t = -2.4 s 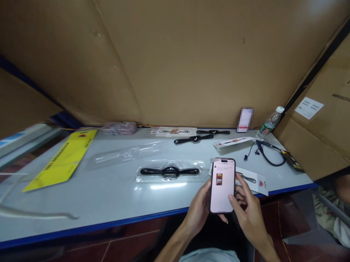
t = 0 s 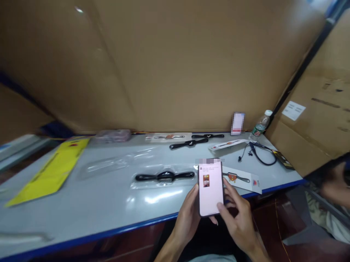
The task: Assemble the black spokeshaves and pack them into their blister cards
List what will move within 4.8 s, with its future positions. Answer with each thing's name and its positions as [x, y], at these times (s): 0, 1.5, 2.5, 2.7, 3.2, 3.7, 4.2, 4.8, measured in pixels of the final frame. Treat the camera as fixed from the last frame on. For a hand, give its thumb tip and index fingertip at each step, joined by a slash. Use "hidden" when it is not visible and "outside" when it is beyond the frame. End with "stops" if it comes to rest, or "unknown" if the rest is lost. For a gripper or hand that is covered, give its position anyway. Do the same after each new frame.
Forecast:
black smartphone: [211, 188] [265, 158] stops
printed white backing card: [235, 178] [230, 177] [194, 182] [201, 188] [193, 179] [238, 174] [230, 174] [229, 167]
left hand: [201, 185]/[211, 179] [208, 141]/[212, 129] [188, 178]/[190, 169] [187, 182]/[192, 172] [178, 183]/[173, 172] [139, 193]/[129, 174] [143, 187]/[142, 165] [144, 185]/[144, 165]
right hand: [217, 206]/[221, 179] [260, 198]/[246, 180] unknown

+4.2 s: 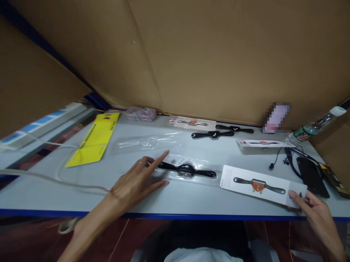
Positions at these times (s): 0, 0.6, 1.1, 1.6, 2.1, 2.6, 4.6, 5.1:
printed white backing card: [260, 186] [260, 178] [251, 177] [248, 178] [220, 177] [218, 178] [235, 162] [233, 158]
black spokeshave: [186, 170] [190, 169] [197, 172] [202, 176] hidden hidden hidden hidden
clear plastic blister: [186, 172] [190, 171] [196, 173] [204, 177] [187, 175] hidden hidden hidden
left hand: [165, 175]/[165, 151] [166, 173]/[168, 151] [173, 175]/[178, 153] [184, 182]/[190, 158] [185, 184]/[190, 159] [182, 188]/[181, 172] [197, 175]/[195, 152] [143, 157]/[139, 131]
right hand: [289, 192]/[287, 191] [286, 183]/[289, 183] [276, 180]/[278, 182] [274, 180]/[281, 187] [248, 179]/[249, 180] [248, 182]/[252, 176] [260, 169]/[266, 160] unknown

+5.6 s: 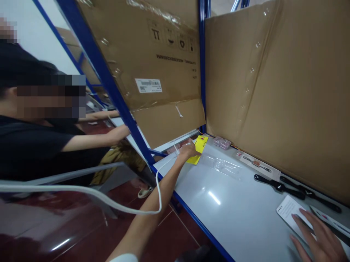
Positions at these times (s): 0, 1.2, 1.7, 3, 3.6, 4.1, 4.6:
printed white backing card: [301, 223] [335, 258] [321, 242] [288, 221] [209, 150] [204, 148] [204, 148]
yellow and white backing card: [198, 148] [245, 208] [203, 155] [198, 158] [195, 165] [193, 159] [193, 159]
packaged spokeshave on printed card: [257, 164] [257, 164] [257, 164] [257, 164] [257, 164] [252, 162] [250, 163]
left hand: [200, 150]/[196, 146] [231, 208]/[250, 206] [202, 161]/[205, 151] [211, 170]/[213, 158] [190, 170]/[197, 169] [194, 173]/[198, 169] [185, 163]/[193, 160]
right hand: [294, 234]/[291, 216] [298, 227]/[291, 219] [313, 234]/[314, 211] [296, 226]/[301, 229] [211, 148]/[215, 146] [249, 167]/[252, 162] [249, 166]/[251, 163]

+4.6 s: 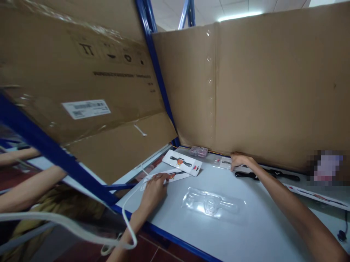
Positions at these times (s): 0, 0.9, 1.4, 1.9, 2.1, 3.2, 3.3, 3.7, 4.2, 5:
clear plastic blister: [212, 205] [212, 205] [212, 205] [212, 205] [219, 207] [236, 207] [236, 206] [239, 205] [235, 203] [255, 225]
black spokeshave: [278, 175] [278, 175] [278, 175] [274, 175] [276, 173] [273, 186] [276, 185] [284, 185] [289, 184] [262, 217]
packaged spokeshave on printed card: [230, 163] [195, 147] [193, 156] stops
left hand: [162, 186]/[171, 179] [165, 187]/[177, 178] [167, 185]/[175, 179] [195, 198]/[205, 188] [206, 203]/[214, 191] [220, 218]/[227, 193] [221, 218]/[227, 194] [225, 215]/[226, 202] [218, 207]/[217, 198] [233, 224]/[234, 194]
right hand: [230, 166]/[231, 163] [194, 150]/[196, 145] [234, 159]/[236, 155] [281, 178]/[282, 174] [286, 177]/[283, 175] [282, 197]/[289, 204] [284, 197]/[291, 205] [290, 197]/[296, 204] [296, 196]/[302, 204] [278, 223]/[275, 227]

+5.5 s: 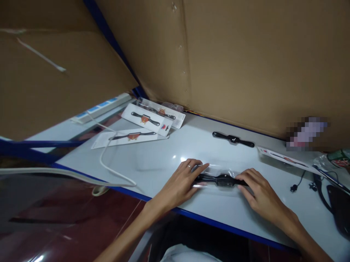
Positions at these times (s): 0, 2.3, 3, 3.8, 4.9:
yellow and white backing card: [132, 136] [132, 143] [158, 260] hidden [284, 219]
clear plastic blister: [221, 180] [229, 194] [229, 194] [228, 187] [211, 174]
black spokeshave: [224, 180] [227, 188] [227, 188] [225, 185] [210, 171]
left hand: [204, 181]/[211, 164] [143, 146]/[139, 139] [183, 228]/[181, 226] [217, 188]/[226, 165] [197, 172]/[211, 155]

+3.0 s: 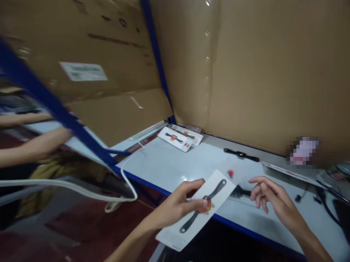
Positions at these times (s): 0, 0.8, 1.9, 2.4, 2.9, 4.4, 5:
yellow and white backing card: [201, 207] hidden [291, 224] [286, 217] [286, 215] [266, 232] [264, 234]
clear plastic blister: [241, 196] [238, 195] [223, 184] [222, 184] [223, 183] [227, 183] [227, 183]
black spokeshave: [238, 192] [236, 192] [222, 181] [222, 181] [223, 181] [225, 182] [225, 182]
left hand: [210, 201]/[207, 204] [228, 196]/[235, 174] [211, 181]/[223, 166] [210, 181]/[223, 166] [211, 180]/[223, 167] [241, 200]/[243, 206] [241, 198]/[236, 207]

